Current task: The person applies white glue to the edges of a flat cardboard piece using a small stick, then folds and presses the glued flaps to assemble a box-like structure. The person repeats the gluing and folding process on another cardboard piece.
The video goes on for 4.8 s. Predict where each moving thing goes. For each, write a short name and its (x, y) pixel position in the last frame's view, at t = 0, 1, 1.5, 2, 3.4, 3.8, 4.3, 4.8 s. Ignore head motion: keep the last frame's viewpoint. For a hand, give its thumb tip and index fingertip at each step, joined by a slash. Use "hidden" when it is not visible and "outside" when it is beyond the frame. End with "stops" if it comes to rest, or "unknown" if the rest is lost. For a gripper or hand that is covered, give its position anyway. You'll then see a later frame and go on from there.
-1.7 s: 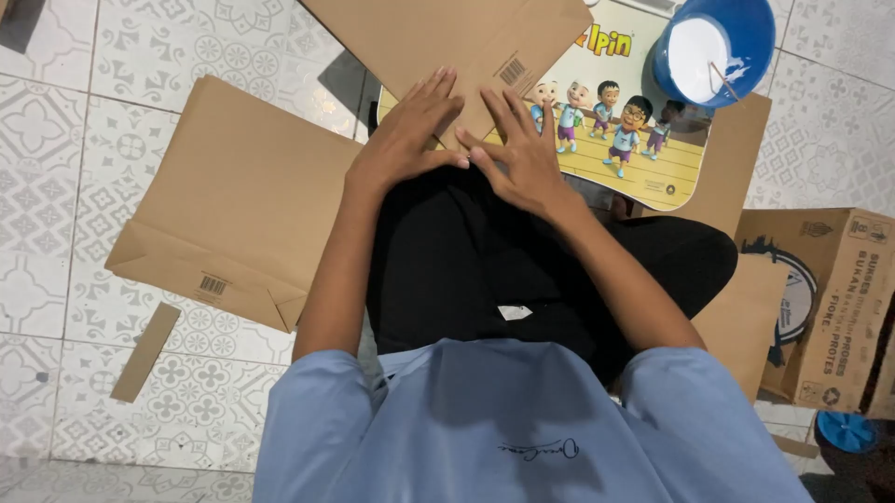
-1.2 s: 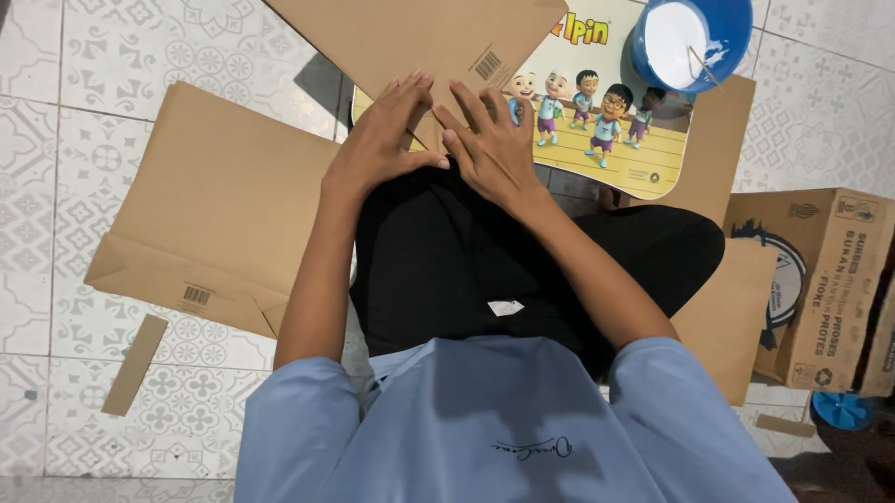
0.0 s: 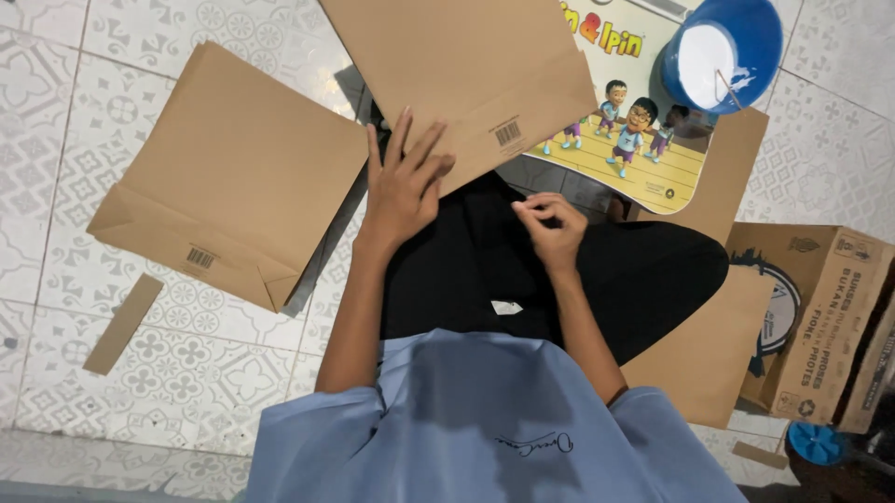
brown paper bag with barcode: (461, 70) (335, 163) (202, 197) (192, 217) (224, 211) stops
brown paper bag with folded bottom flaps: (727, 175) (727, 175) (727, 175) (727, 175) (580, 181) (587, 189) (663, 210) (709, 174)
left hand: (441, 169)/(452, 162) (210, 227)/(203, 198) unknown
right hand: (510, 206)/(531, 222) (426, 244)/(427, 243) (255, 258)/(273, 267) (251, 251)/(281, 272) (677, 256)/(696, 243) (689, 258)/(721, 252) (806, 304)/(810, 296) (821, 367)/(807, 362)

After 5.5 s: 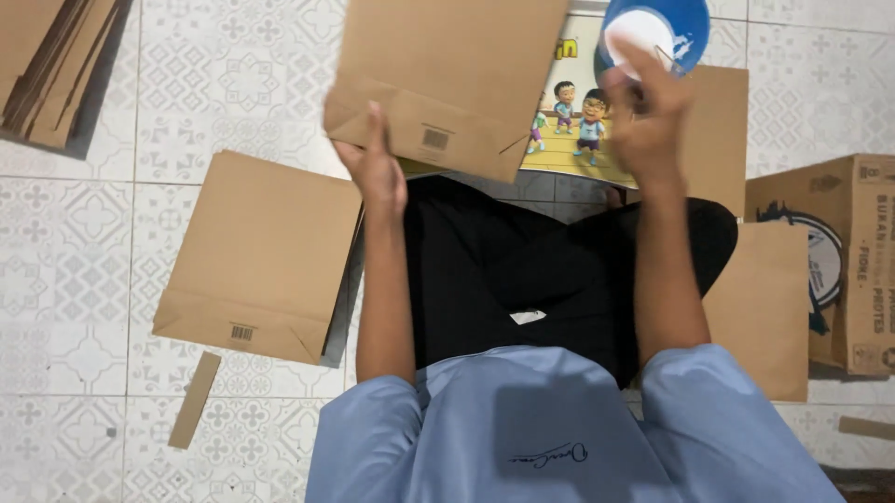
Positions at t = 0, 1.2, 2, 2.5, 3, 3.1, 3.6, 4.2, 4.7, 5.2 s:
brown paper bag with folded bottom flaps: (447, 77) (451, 102) (450, 82) (451, 86) (447, 69) (445, 64) (434, 56) (434, 34) (438, 48) (457, 63)
left hand: (374, 112)/(340, 97) (462, 178)/(436, 151) (440, 158)/(428, 150) (433, 132)/(415, 94) (427, 117)/(401, 83) (426, 109)/(402, 89) (408, 112)/(391, 105) (408, 107)/(393, 90) (418, 115)/(391, 83) (405, 159)/(407, 90)
right hand: (609, 69)/(612, 40) (486, 180)/(498, 151) (444, 109)/(457, 58) (440, 122)/(454, 73) (459, 109)/(459, 103) (457, 109)/(464, 107) (492, 95)/(491, 94) (729, 57)/(739, 32) (624, 57)/(634, 49) (638, 41)/(647, 42)

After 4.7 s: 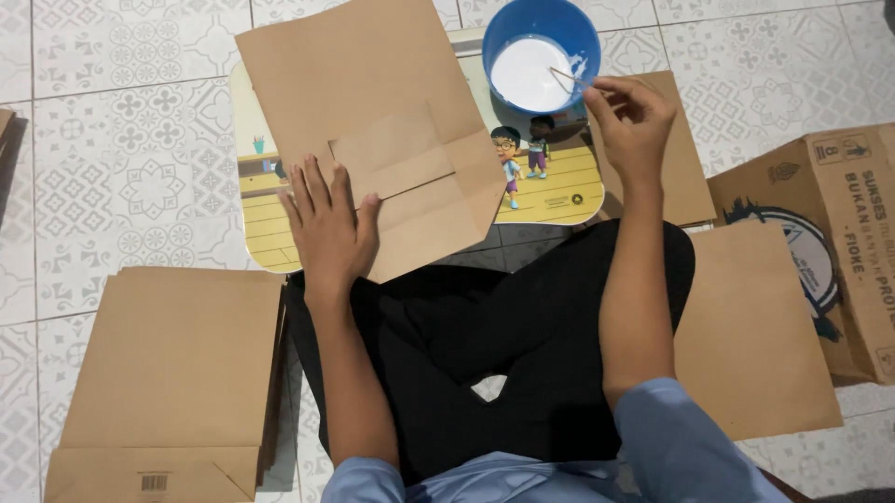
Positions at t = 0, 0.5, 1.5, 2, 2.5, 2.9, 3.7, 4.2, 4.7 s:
brown paper bag with folded bottom flaps: (371, 133) (392, 141) (400, 146) stops
thin wooden glue stick: (572, 78) (586, 78) (580, 75) (571, 81) (577, 80) (578, 80) (587, 77) stops
left hand: (372, 197)/(337, 167) (367, 246)/(356, 172) (391, 251)/(360, 189) (393, 248)/(362, 189) stops
right hand: (584, 93)/(592, 84) (596, 74)/(606, 74) (622, 72)/(630, 80) (617, 73)/(625, 81) (615, 75)/(624, 91) (614, 75)/(623, 92) (620, 74)/(630, 90) (622, 74)/(631, 82) (628, 72)/(636, 81)

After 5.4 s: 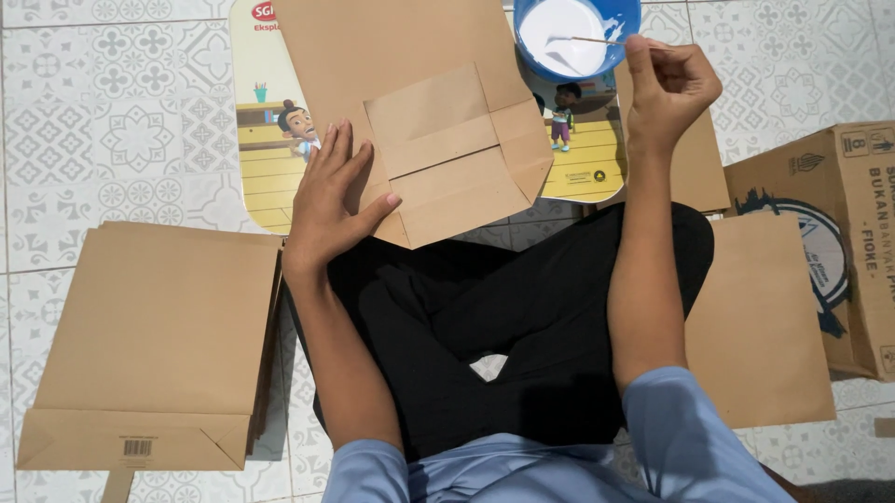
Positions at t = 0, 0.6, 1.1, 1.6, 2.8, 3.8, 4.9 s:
brown paper bag with folded bottom flaps: (413, 102) (410, 102) (407, 106) (371, 101) (386, 116) (382, 115) (379, 114)
thin wooden glue stick: (598, 41) (618, 39) (626, 35) (555, 75) (468, 154) (467, 153) (475, 147)
left hand: (399, 205)/(370, 145) (410, 239)/(372, 145) (406, 244)/(355, 149) (405, 178)/(328, 127) (403, 168)/(320, 123) stops
right hand: (633, 41)/(643, 54) (650, 37)/(656, 52) (661, 36)/(669, 45) (625, 69)/(638, 78) (501, 139)/(520, 142) (501, 138)/(514, 140) (506, 134)/(518, 135)

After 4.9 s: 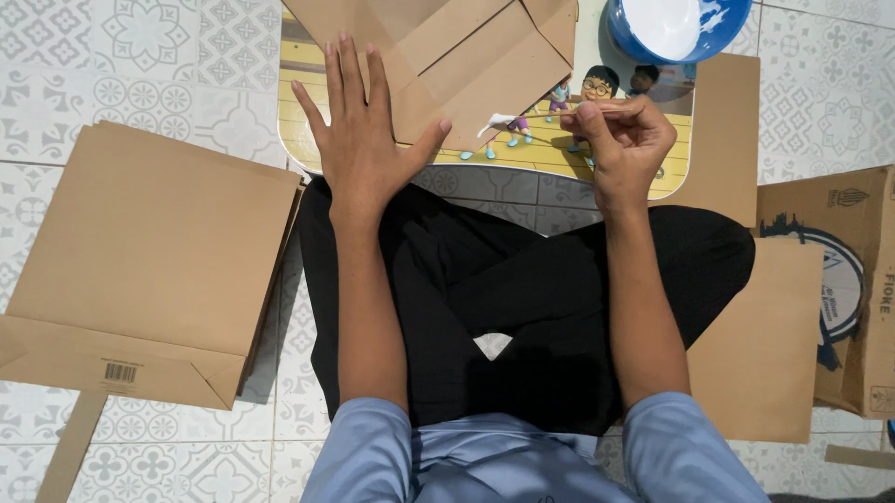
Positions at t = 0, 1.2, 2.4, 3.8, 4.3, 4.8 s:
thin wooden glue stick: (544, 115) (550, 108) (562, 100) (572, 95) stops
right hand: (585, 108)/(596, 112) (597, 103)/(611, 115) (608, 96)/(618, 108) (617, 94)/(628, 104) (617, 91)/(629, 98) (621, 89)/(635, 99)

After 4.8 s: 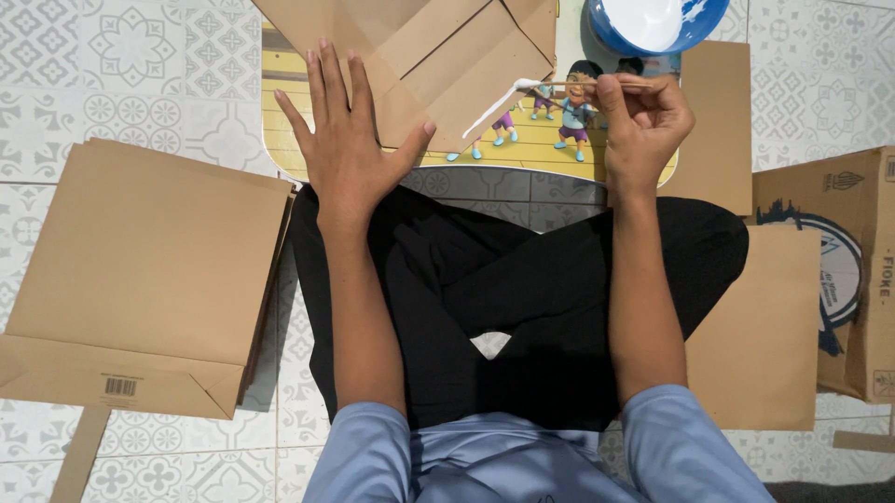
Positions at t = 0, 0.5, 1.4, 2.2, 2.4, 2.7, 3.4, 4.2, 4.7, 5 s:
brown paper bag with folded bottom flaps: (418, 52) (418, 52) (416, 49) (408, 36) (407, 28) (407, 27) (416, 37) (419, 48) (429, 61) (430, 64)
thin wooden glue stick: (561, 84) (564, 80) (574, 75) (717, 19) (708, 13) (699, 18) (709, 4) (586, 78) (520, 117) (511, 121)
left hand: (431, 124)/(350, 52) (431, 125)/(350, 53) (431, 125)/(350, 54) (431, 134)/(355, 56) (434, 135)/(366, 48) (437, 131)/(388, 60) (437, 148)/(405, 69) (434, 146)/(401, 74) (431, 141)/(421, 79) (431, 142)/(418, 84)
right hand: (604, 80)/(619, 89) (605, 81)/(622, 85) (609, 80)/(626, 82) (772, 26)/(778, 35) (755, 18)/(764, 34) (743, 19)/(751, 31) (768, 17)/(775, 25) (753, 48)/(751, 57) (560, 99)/(579, 93) (546, 105)/(562, 96)

